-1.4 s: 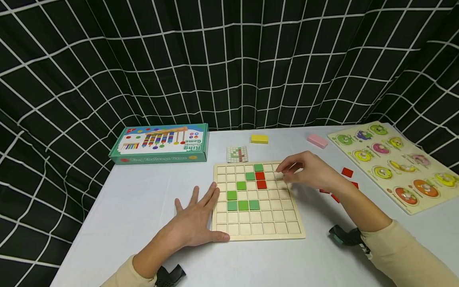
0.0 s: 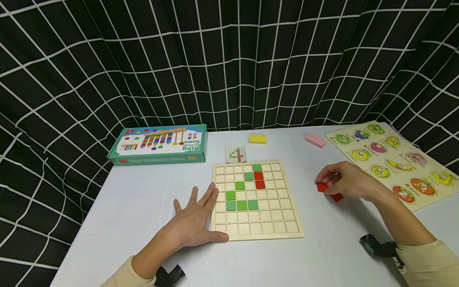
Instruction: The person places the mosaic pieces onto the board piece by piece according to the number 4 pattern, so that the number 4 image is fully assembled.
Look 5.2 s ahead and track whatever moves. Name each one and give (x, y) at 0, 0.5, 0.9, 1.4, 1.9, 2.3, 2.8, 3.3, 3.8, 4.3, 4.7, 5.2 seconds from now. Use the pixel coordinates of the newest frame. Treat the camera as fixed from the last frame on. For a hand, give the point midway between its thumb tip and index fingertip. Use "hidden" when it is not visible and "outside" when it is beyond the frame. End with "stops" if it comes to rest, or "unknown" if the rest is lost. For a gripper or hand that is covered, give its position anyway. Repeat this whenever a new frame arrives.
red square mosaic tile: (323, 187) (322, 187) (319, 186) (312, 183) (299, 180) (288, 181) (274, 185) (266, 190) (263, 193) stops
right hand: (326, 188) (327, 189) (324, 187) (316, 185) (303, 182) (292, 182) (280, 187) (272, 191) (268, 195) (268, 195) (273, 191) (292, 180)

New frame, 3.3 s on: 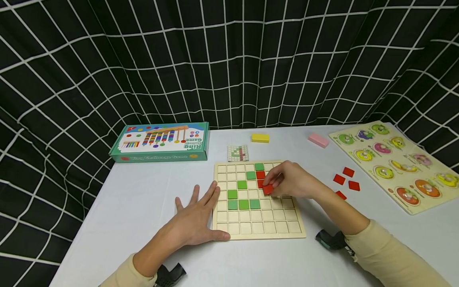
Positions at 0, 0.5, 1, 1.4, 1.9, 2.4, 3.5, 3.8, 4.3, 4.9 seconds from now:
right hand: (275, 191) (271, 195) (271, 195) (275, 190) (295, 180) (321, 170) (352, 164) (353, 168) (353, 172) (349, 170)

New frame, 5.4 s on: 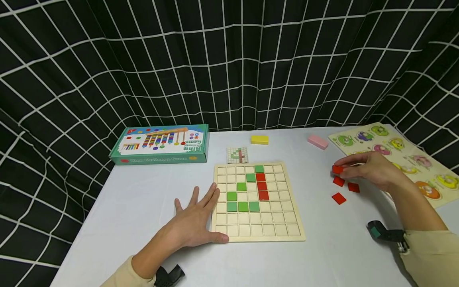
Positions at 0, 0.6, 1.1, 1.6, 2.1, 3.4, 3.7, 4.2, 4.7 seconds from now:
red square mosaic tile: (337, 170) (305, 176) (282, 193) (270, 203) (266, 205) stops
right hand: (340, 169) (310, 176) (288, 194) (275, 204) (271, 207) (291, 198) (312, 195) (337, 200) (342, 200)

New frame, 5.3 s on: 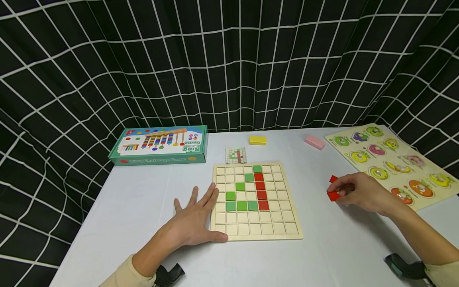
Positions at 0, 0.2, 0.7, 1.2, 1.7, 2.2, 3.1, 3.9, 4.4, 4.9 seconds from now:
red square mosaic tile: (334, 195) (332, 194) (319, 196) (303, 197) (284, 203) (272, 207) (266, 215) stops
right hand: (336, 199) (335, 198) (321, 198) (305, 199) (287, 204) (276, 210) (271, 218) (274, 214) (289, 201) (309, 185)

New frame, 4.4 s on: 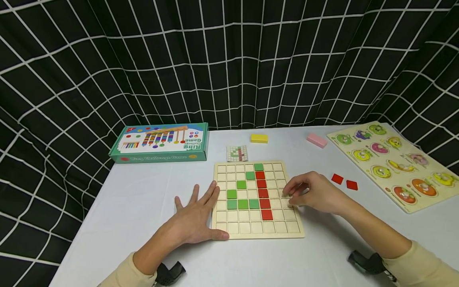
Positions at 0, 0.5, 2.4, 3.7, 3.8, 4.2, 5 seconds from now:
red square mosaic tile: (337, 179) hidden (334, 178) (304, 191) (301, 193) (290, 203) (276, 216)
right hand: (291, 200) (311, 184) (339, 180) (307, 193) (304, 196) (293, 205) (280, 219)

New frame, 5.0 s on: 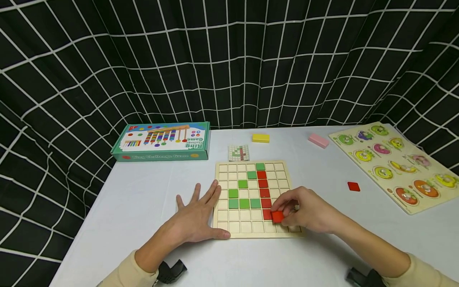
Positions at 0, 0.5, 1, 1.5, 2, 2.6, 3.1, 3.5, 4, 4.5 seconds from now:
red square mosaic tile: (278, 216) (273, 222) (270, 225) stops
right hand: (282, 219) (278, 224) (277, 228) (277, 229) (282, 224) (314, 197) (338, 187) (351, 184) (355, 185) (356, 189)

